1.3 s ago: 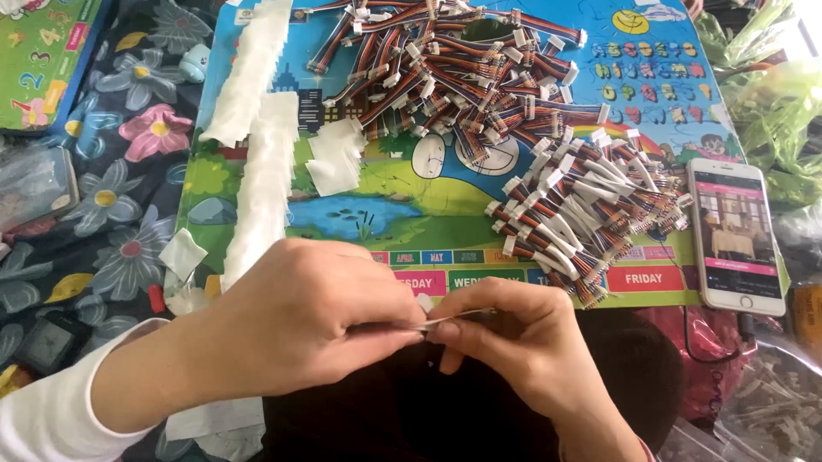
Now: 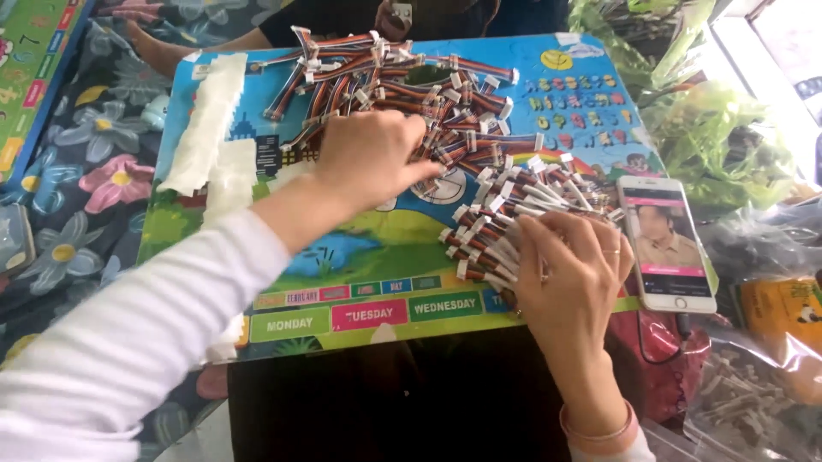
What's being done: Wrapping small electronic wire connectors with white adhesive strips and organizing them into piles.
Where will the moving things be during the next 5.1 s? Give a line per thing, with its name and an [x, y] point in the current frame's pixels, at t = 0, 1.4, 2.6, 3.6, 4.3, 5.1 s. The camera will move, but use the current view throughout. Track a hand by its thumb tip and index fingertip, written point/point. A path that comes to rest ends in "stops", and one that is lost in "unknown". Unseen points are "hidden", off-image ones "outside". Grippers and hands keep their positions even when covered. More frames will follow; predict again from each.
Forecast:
multicolored wire connector: hidden [357, 289] [385, 267] [384, 280] [364, 272] [365, 269]
left hand: [441, 168]/[397, 151] [321, 285]/[345, 273] [284, 292]/[276, 298] [349, 311]/[352, 225] [362, 302]/[342, 313] [364, 302]/[355, 305]
right hand: [521, 233]/[519, 223] [378, 308]/[367, 300] [393, 280]/[382, 276] [396, 296]/[380, 287] [389, 317]/[371, 284] [386, 311]/[380, 287]

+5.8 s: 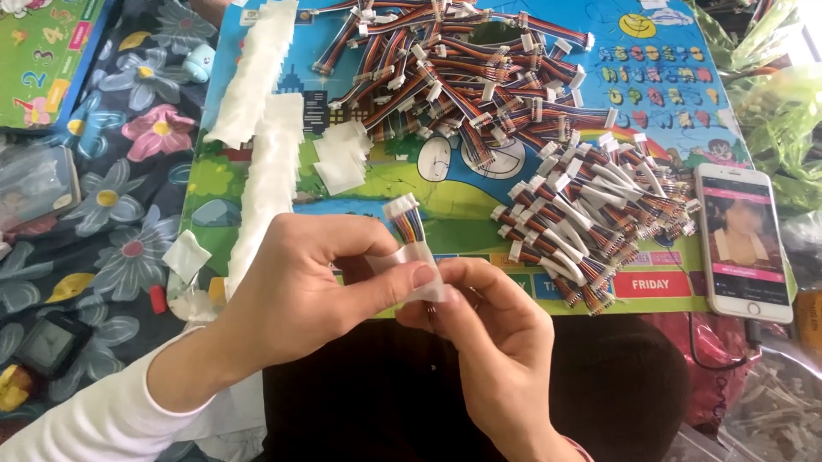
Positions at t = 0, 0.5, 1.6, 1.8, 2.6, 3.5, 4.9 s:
multicolored wire connector: [419, 252] [415, 285] [437, 326] [434, 327] [427, 321] hidden hidden
white adhesive strip: [408, 272] [415, 289] [429, 329] [420, 330] hidden hidden hidden
left hand: [421, 280]/[391, 291] [405, 250]/[385, 296] [411, 343]/[413, 340] [421, 360]/[401, 344] [405, 314]/[417, 297] [390, 127]/[389, 131] [350, 153]/[347, 151]
right hand: [447, 301]/[436, 273] [430, 326]/[438, 316] [431, 345]/[427, 295] [441, 340]/[438, 320] [436, 339]/[432, 307] [602, 220]/[608, 196] [438, 280]/[425, 274]

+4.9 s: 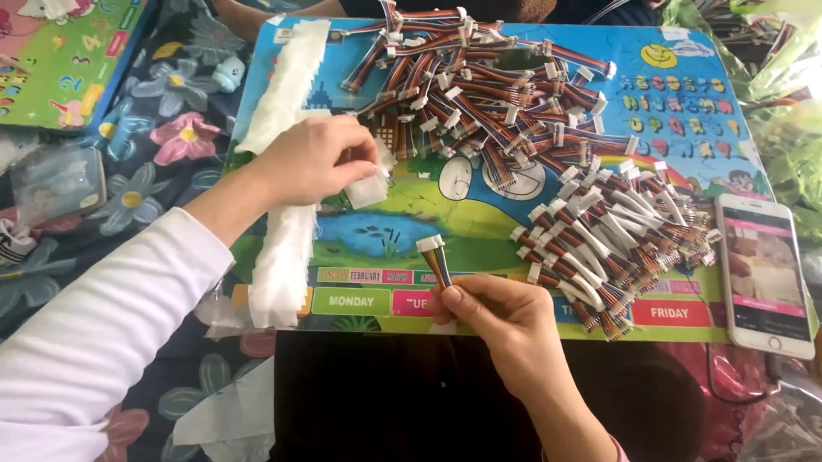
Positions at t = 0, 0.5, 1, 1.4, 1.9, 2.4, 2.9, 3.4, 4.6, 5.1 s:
multicolored wire connector: [441, 275] [444, 272] [459, 287] [452, 271] [441, 268] [426, 316] [466, 341] [462, 331] hidden hidden
white adhesive strip: [367, 184] [372, 170] [431, 301] [445, 300] [430, 285] [441, 295] [456, 345] [458, 326] hidden hidden
multicolored wire connector: hidden hidden hidden hidden hidden hidden hidden hidden [515, 175] [462, 343]
left hand: [366, 169]/[364, 167] [363, 180]/[357, 177] [441, 307]/[441, 243] [459, 315]/[449, 327] [448, 301]/[432, 312] [434, 360]/[461, 326] [442, 360]/[435, 359] [446, 335]/[444, 328] [524, 225]/[538, 219] [463, 319]/[487, 290]
right hand: [452, 295]/[438, 289] [453, 292]/[438, 288] [473, 302]/[452, 303] [460, 317]/[451, 287] [467, 315]/[457, 300] [460, 339]/[462, 334] [465, 358]/[451, 339] [485, 346]/[475, 331] [580, 271]/[551, 241] [471, 324]/[440, 347]

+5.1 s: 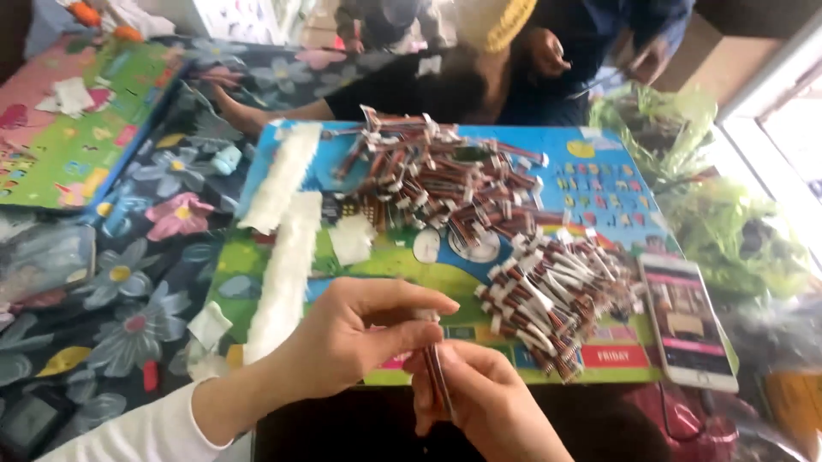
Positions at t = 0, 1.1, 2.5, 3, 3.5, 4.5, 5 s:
multicolored wire connector: [435, 364] [434, 297] [430, 301] [430, 308] [471, 293] [432, 291] [422, 326]
white adhesive strip: hidden [351, 231] [353, 230] [387, 343] [422, 313] [432, 307] [437, 309]
left hand: [433, 339]/[452, 314] [342, 224]/[347, 222] [351, 225]/[355, 221] [384, 339]/[368, 329] [407, 329]/[411, 330] [446, 323]/[415, 339] [386, 305]/[417, 356]
right hand: [443, 350]/[417, 373] [437, 310]/[421, 307] [438, 316]/[424, 307] [434, 323]/[415, 328] [480, 315]/[454, 316] [455, 349]/[456, 318] [455, 353]/[465, 350]

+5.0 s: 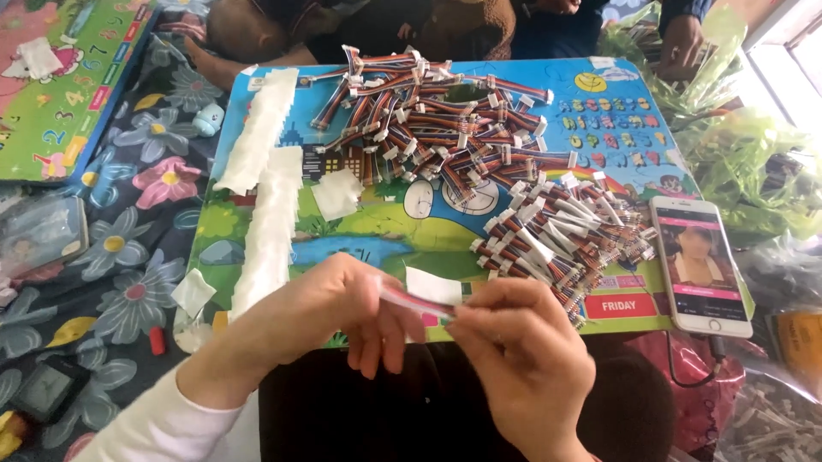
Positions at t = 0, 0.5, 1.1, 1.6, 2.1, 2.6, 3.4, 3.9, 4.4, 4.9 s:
multicolored wire connector: [417, 304] [451, 345] [413, 350] [421, 342] hidden hidden hidden hidden hidden hidden
white adhesive strip: [433, 286] [444, 342] [416, 350] hidden hidden hidden hidden hidden hidden hidden
multicolored wire connector: hidden hidden hidden hidden hidden hidden [412, 280] [421, 262] stops
left hand: [373, 284]/[413, 335] [407, 358]/[412, 357] [398, 361]/[412, 345] [413, 341]/[401, 342] [428, 295]/[438, 307] [430, 199]/[456, 179] [376, 271]/[393, 256] [349, 184]/[343, 185] [348, 186]/[343, 182] [346, 190]/[338, 189]
right hand: [454, 331]/[464, 327] [446, 364]/[456, 339] [451, 365]/[438, 353] [431, 361]/[425, 336] [488, 323]/[477, 312] [539, 262]/[538, 225] [424, 301]/[411, 303] [426, 278]/[418, 274] [426, 280]/[418, 277] [422, 281]/[413, 279]

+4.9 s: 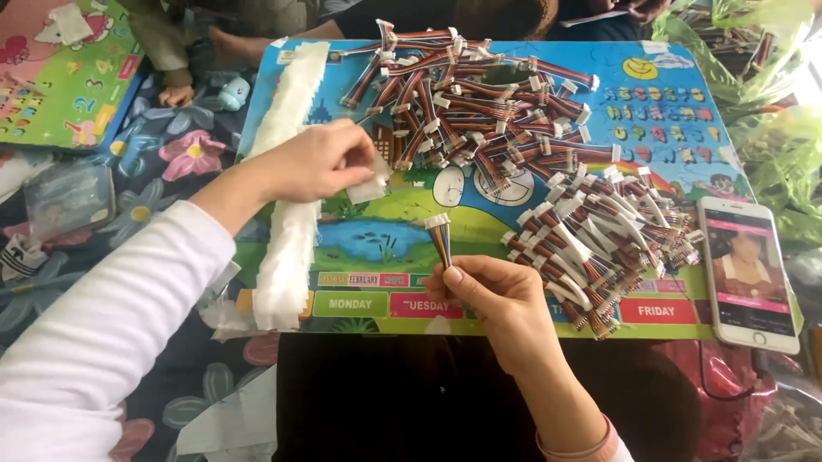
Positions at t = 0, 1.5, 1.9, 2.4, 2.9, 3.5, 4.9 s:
multicolored wire connector: [443, 253] [440, 264] [444, 275] [440, 318] [458, 324] [435, 322] hidden
white adhesive strip: [369, 182] [424, 289] [446, 287] [440, 314] [444, 325] [432, 322] hidden
left hand: [370, 171]/[362, 170] [442, 300]/[422, 313] [418, 247]/[406, 321] [429, 333]/[456, 325] [423, 331]/[431, 325] [421, 326]/[429, 315] [430, 260]/[441, 249]
right hand: [447, 271]/[437, 268] [456, 322]/[440, 289] [470, 320]/[471, 308] [456, 341]/[479, 344] [462, 343]/[458, 329] [455, 334]/[444, 318] [438, 287]/[421, 272]

